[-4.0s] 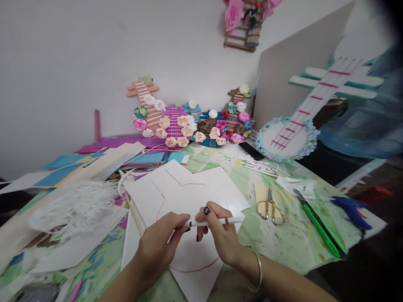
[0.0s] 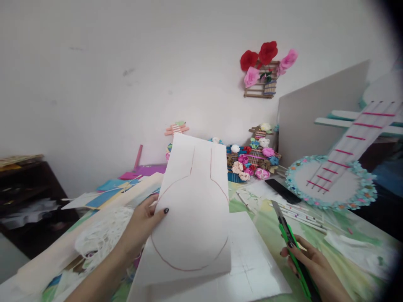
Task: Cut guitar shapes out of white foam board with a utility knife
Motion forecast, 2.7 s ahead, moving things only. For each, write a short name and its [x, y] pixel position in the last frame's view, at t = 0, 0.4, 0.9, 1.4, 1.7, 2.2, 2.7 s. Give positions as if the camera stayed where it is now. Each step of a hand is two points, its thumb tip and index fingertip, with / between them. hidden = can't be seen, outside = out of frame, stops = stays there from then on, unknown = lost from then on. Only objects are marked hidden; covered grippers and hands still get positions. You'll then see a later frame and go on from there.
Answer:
white foam board with red guitar outline: [194, 206] [201, 178] [194, 176] [199, 191] [209, 202] [218, 218] [232, 214]
green and black utility knife: [294, 252] [287, 223] [260, 179] [247, 184] [258, 184] [264, 183] [273, 182]
left hand: [173, 208]/[170, 195] [178, 194]/[172, 186] [175, 191]/[169, 185] [178, 194]/[175, 189] [188, 199]/[185, 193] [198, 200]/[192, 188] [245, 270]/[252, 231]
right hand: [287, 243]/[283, 241] [284, 222]/[277, 218] [258, 182]/[256, 183] [251, 186]/[244, 190] [251, 183]/[245, 188] [251, 187]/[254, 193] [261, 186]/[265, 194]

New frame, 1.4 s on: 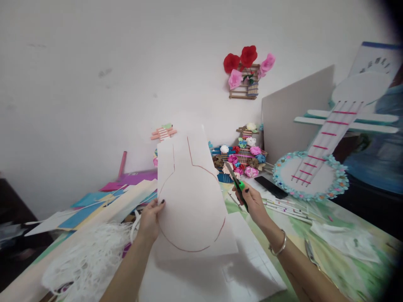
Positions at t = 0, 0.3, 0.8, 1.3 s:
white foam board with red guitar outline: [191, 197] [202, 208] [212, 224] [226, 218]
green and black utility knife: [238, 186] [248, 185] [254, 183] [262, 182]
left hand: [167, 202]/[165, 197] [178, 207]/[175, 201] [190, 207]/[182, 195] [242, 278]/[245, 236]
right hand: [242, 188]/[235, 192] [242, 185]/[236, 190] [242, 189]/[245, 195] [251, 186]/[255, 194]

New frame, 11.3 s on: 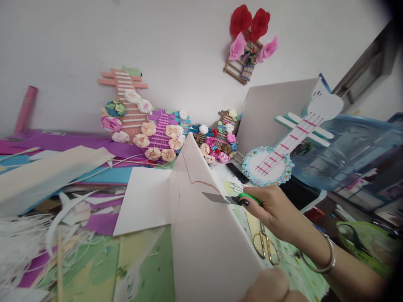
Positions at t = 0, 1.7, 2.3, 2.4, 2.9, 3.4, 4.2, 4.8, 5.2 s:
green and black utility knife: [239, 200] [230, 191] [225, 188] [225, 188] [235, 193] [226, 189] [238, 192] [234, 192] [227, 188]
right hand: [239, 198]/[255, 210] [231, 189]/[247, 201] [227, 187]/[243, 198] [226, 187]/[242, 198] [237, 191]/[252, 202] [227, 186]/[243, 198] [239, 191]/[253, 203] [236, 191]/[252, 202] [228, 186]/[245, 199]

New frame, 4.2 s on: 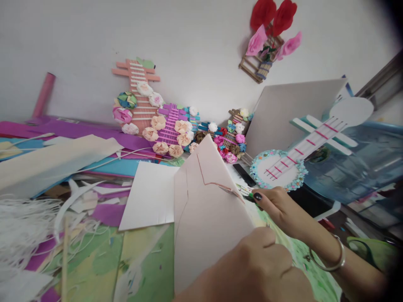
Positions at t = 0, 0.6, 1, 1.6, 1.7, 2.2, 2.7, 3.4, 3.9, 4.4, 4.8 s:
white foam board with red guitar outline: [205, 216] [205, 218] [203, 218] [200, 215] [201, 215] [201, 212] stops
green and black utility knife: [250, 196] [247, 196] [239, 192] [240, 192] [242, 194] [241, 194] [237, 191] [234, 189] hidden hidden hidden
left hand: [297, 285]/outside [323, 301]/outside [316, 299]/outside [307, 287]/[280, 300] [309, 293]/[278, 301] [302, 288]/[274, 298] [300, 286]/[277, 298] [304, 289]/[281, 299] [309, 288]/[281, 300] [317, 291]/[284, 299] [322, 292]/[280, 298]
right hand: [252, 196]/[267, 211] [249, 196]/[265, 210] [242, 190]/[259, 205] [241, 191]/[261, 204] [244, 193]/[263, 207] [244, 193]/[263, 206] [239, 189]/[260, 201] [232, 185]/[253, 196] [229, 184]/[246, 198] stops

